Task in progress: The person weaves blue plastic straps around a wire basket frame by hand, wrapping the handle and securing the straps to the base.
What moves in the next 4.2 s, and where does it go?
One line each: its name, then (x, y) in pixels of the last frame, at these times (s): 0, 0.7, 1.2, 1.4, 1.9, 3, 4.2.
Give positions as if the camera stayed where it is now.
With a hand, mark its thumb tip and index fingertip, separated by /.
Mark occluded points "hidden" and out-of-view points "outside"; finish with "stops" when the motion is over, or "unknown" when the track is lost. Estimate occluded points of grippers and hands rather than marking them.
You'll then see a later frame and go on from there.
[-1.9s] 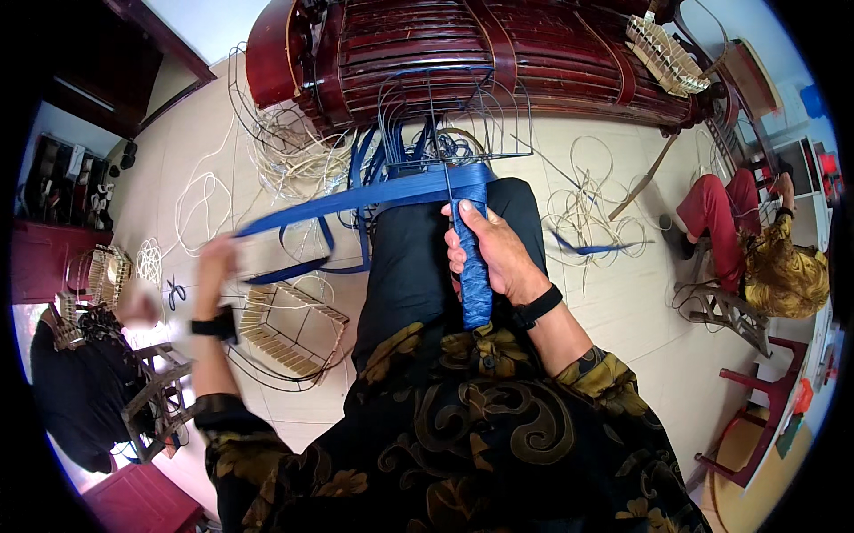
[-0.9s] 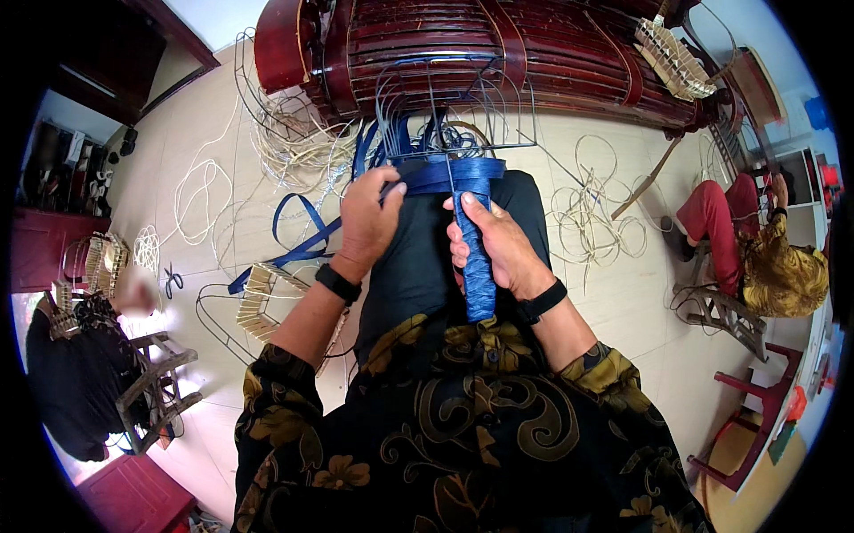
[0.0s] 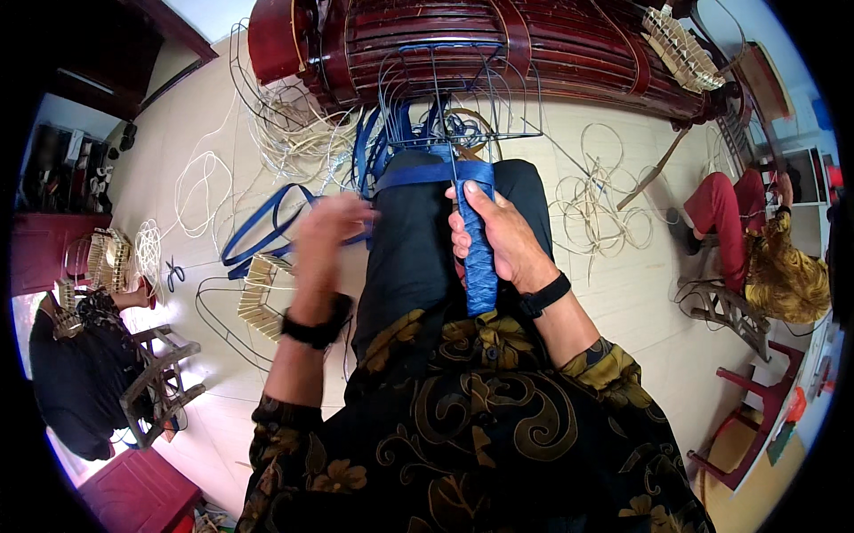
wire basket frame with blue-wrapped handle: (460, 141) (445, 139) (426, 134) (422, 138) (421, 136) (412, 138) (416, 132)
long blue plastic strap: (367, 213) (367, 170) (356, 165) (350, 168) (353, 172) (342, 184) (353, 178)
left hand: (338, 210)/(356, 198) (420, 148)/(425, 168) (401, 149)/(413, 177) (401, 152)/(409, 185) (400, 152)/(412, 186) (392, 161)/(405, 193) (403, 156)/(401, 164)
right hand: (470, 184)/(452, 197) (442, 206)/(439, 212) (457, 154)/(447, 177) (445, 163)/(446, 183) (446, 171)/(446, 189) (448, 150)/(406, 190) (417, 166)/(419, 180)

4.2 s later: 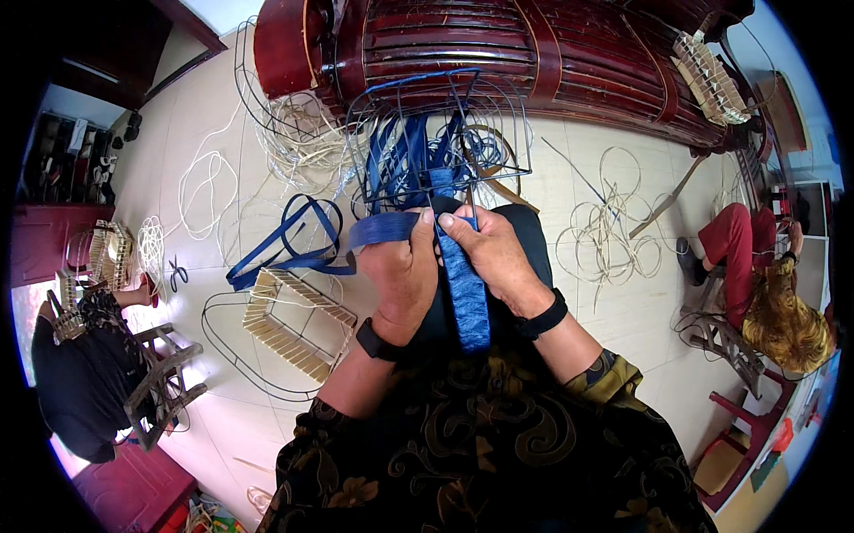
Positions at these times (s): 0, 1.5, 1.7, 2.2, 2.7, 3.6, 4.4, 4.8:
wire basket frame with blue-wrapped handle: (444, 181) (457, 174) (459, 173) (509, 205) (550, 236) (487, 192) (498, 193) (456, 191)
long blue plastic strap: (374, 229) (426, 198) (426, 191) (430, 210) (438, 226) (564, 226) (543, 233) (558, 231)
left hand: (430, 213)/(427, 218) (445, 208)/(456, 208) (446, 207)/(462, 207) (478, 233)/(498, 228) (518, 269)/(527, 258) (468, 205)/(487, 211) (477, 217)/(495, 223) (423, 209)/(441, 197)
right hand: (442, 217)/(444, 232) (469, 203)/(483, 218) (472, 202)/(473, 196) (526, 268)/(481, 206) (535, 281)/(515, 256) (700, 364)/(697, 360) (581, 264)/(578, 265) (726, 375)/(727, 379)

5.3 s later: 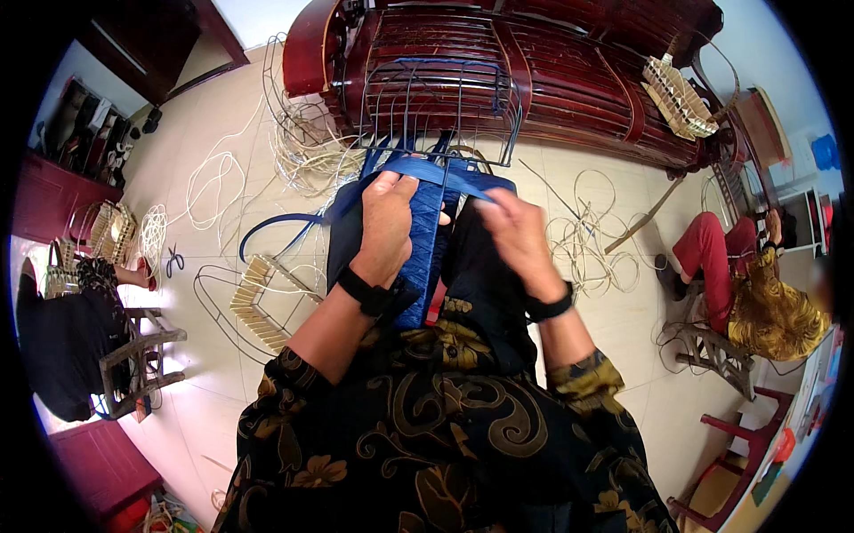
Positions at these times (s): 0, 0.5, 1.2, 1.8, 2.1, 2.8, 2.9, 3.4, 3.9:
wire basket frame with blue-wrapped handle: (432, 155) (394, 163) (399, 158) (419, 157) (442, 165) (472, 162) (472, 160) (469, 160) (455, 145)
long blue plastic strap: (467, 184) (530, 239) (514, 196) (583, 283) (592, 246) (521, 251) (522, 249) (515, 243) (505, 181)
left hand: (411, 174)/(424, 167) (374, 177)/(386, 178) (378, 180)/(392, 175) (398, 178)/(410, 165) (422, 185)/(438, 175) (436, 164)/(476, 170) (435, 160)/(487, 172) (439, 166)/(482, 183) (462, 171)/(473, 163)
right hand: (480, 208)/(484, 200) (730, 330)/(733, 327) (648, 254)/(644, 253) (637, 265)/(635, 249) (451, 183)/(439, 179) (487, 194)/(489, 205) (487, 193)/(489, 204) (492, 191)/(492, 200) (504, 179)/(508, 188)

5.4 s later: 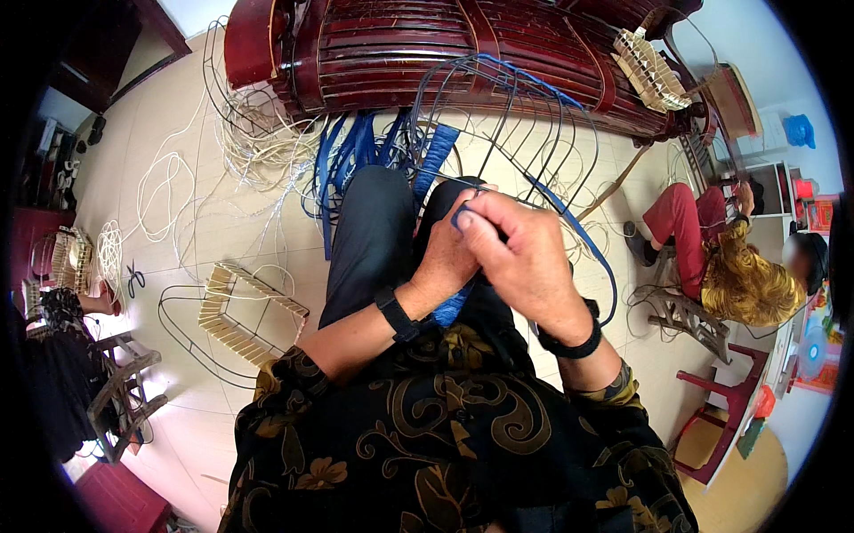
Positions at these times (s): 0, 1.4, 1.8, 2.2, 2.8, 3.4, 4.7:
wire basket frame with blue-wrapped handle: (487, 173) (472, 175) (462, 171) (463, 171) (455, 177) (446, 178) (438, 181)
long blue plastic strap: (462, 216) (460, 239) (473, 237) (478, 235) (483, 225) (458, 221) (394, 193)
left hand: (499, 223)/(490, 197) (459, 207)/(465, 203) (444, 185)/(464, 175) (452, 202)/(461, 182) (444, 207)/(451, 198) (425, 192)/(437, 178) (392, 201)/(396, 213)
right hand: (466, 220)/(466, 219) (468, 194)/(467, 206) (460, 189)/(457, 202) (456, 185)/(453, 197) (453, 188)/(450, 195) (442, 203)/(441, 202) (440, 201)/(435, 206)

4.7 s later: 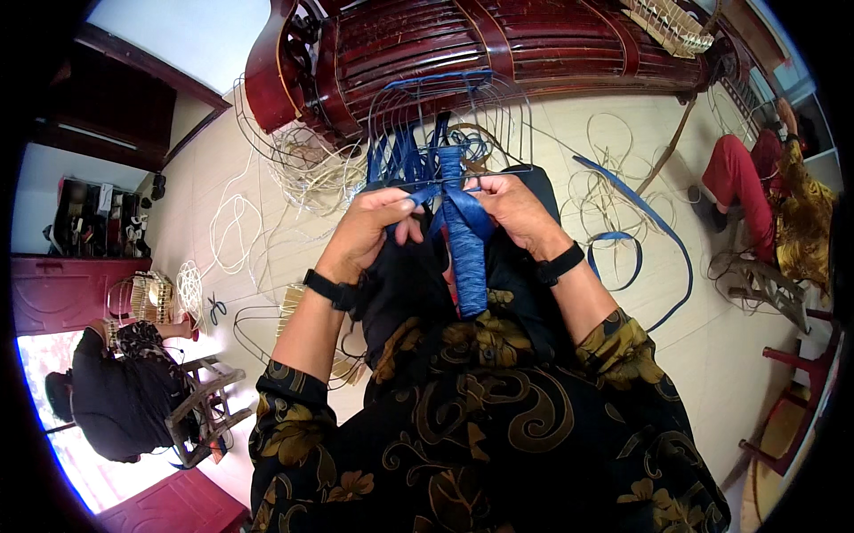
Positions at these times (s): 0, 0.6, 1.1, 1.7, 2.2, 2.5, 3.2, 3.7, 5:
wire basket frame with blue-wrapped handle: (454, 176) (437, 169) (451, 166) (455, 165) (430, 173) (434, 176) (464, 166) (454, 169) (508, 156)
long blue plastic strap: (422, 196) (398, 237) (377, 264) (368, 206) (380, 225) (334, 220) (318, 244) (390, 236) (318, 205)
left hand: (410, 203)/(419, 213) (378, 194)/(377, 199) (348, 246)/(383, 240) (336, 226)/(342, 226) (346, 237)/(332, 214) (411, 208)/(392, 163) (238, 292)/(238, 295) (375, 216)/(366, 182) (209, 253)/(217, 247)
right hand: (460, 195)/(456, 200) (457, 196)/(449, 200) (471, 183)/(462, 184) (474, 184)/(469, 190) (450, 192)/(445, 198) (456, 193)/(450, 199) (480, 184)/(471, 184) (475, 185)/(464, 183) (523, 183)/(519, 184)

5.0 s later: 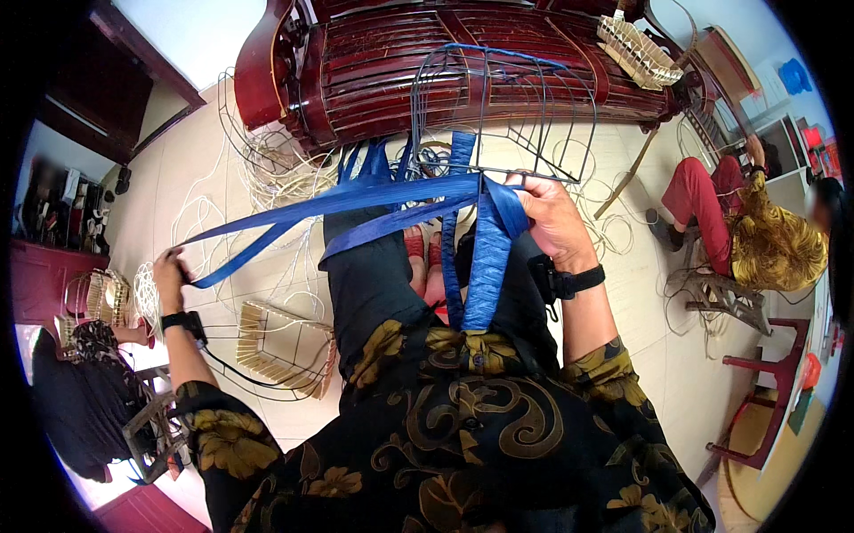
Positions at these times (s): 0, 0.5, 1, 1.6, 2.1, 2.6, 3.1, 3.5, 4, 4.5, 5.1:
wire basket frame with blue-wrapped handle: (496, 168) (454, 169) (444, 156) (492, 158) (496, 157) (534, 163) (518, 160) (456, 150) (409, 154) (412, 170) (462, 199)
long blue plastic strap: (287, 213) (391, 227) (369, 252) (341, 192) (408, 220) (336, 166) (376, 221) (317, 225) (380, 198) (310, 239) (327, 262)
left hand: (173, 253)/(181, 248) (372, 220)/(377, 173) (349, 196)/(349, 196) (249, 211)/(246, 183) (414, 183)/(398, 154) (261, 212)/(259, 209) (282, 189)/(281, 167) (443, 185)/(449, 187) (380, 173)/(371, 197) (393, 201)/(374, 215) (441, 228)/(426, 233)
right hand: (509, 194)/(505, 195) (482, 193)/(473, 192) (500, 204)/(488, 194) (537, 176)/(527, 167) (536, 180)/(521, 176) (570, 192)/(565, 200) (549, 182)/(550, 188) (476, 181)/(468, 176) (425, 202)/(426, 189) (429, 255)/(423, 254) (449, 278)/(447, 279)

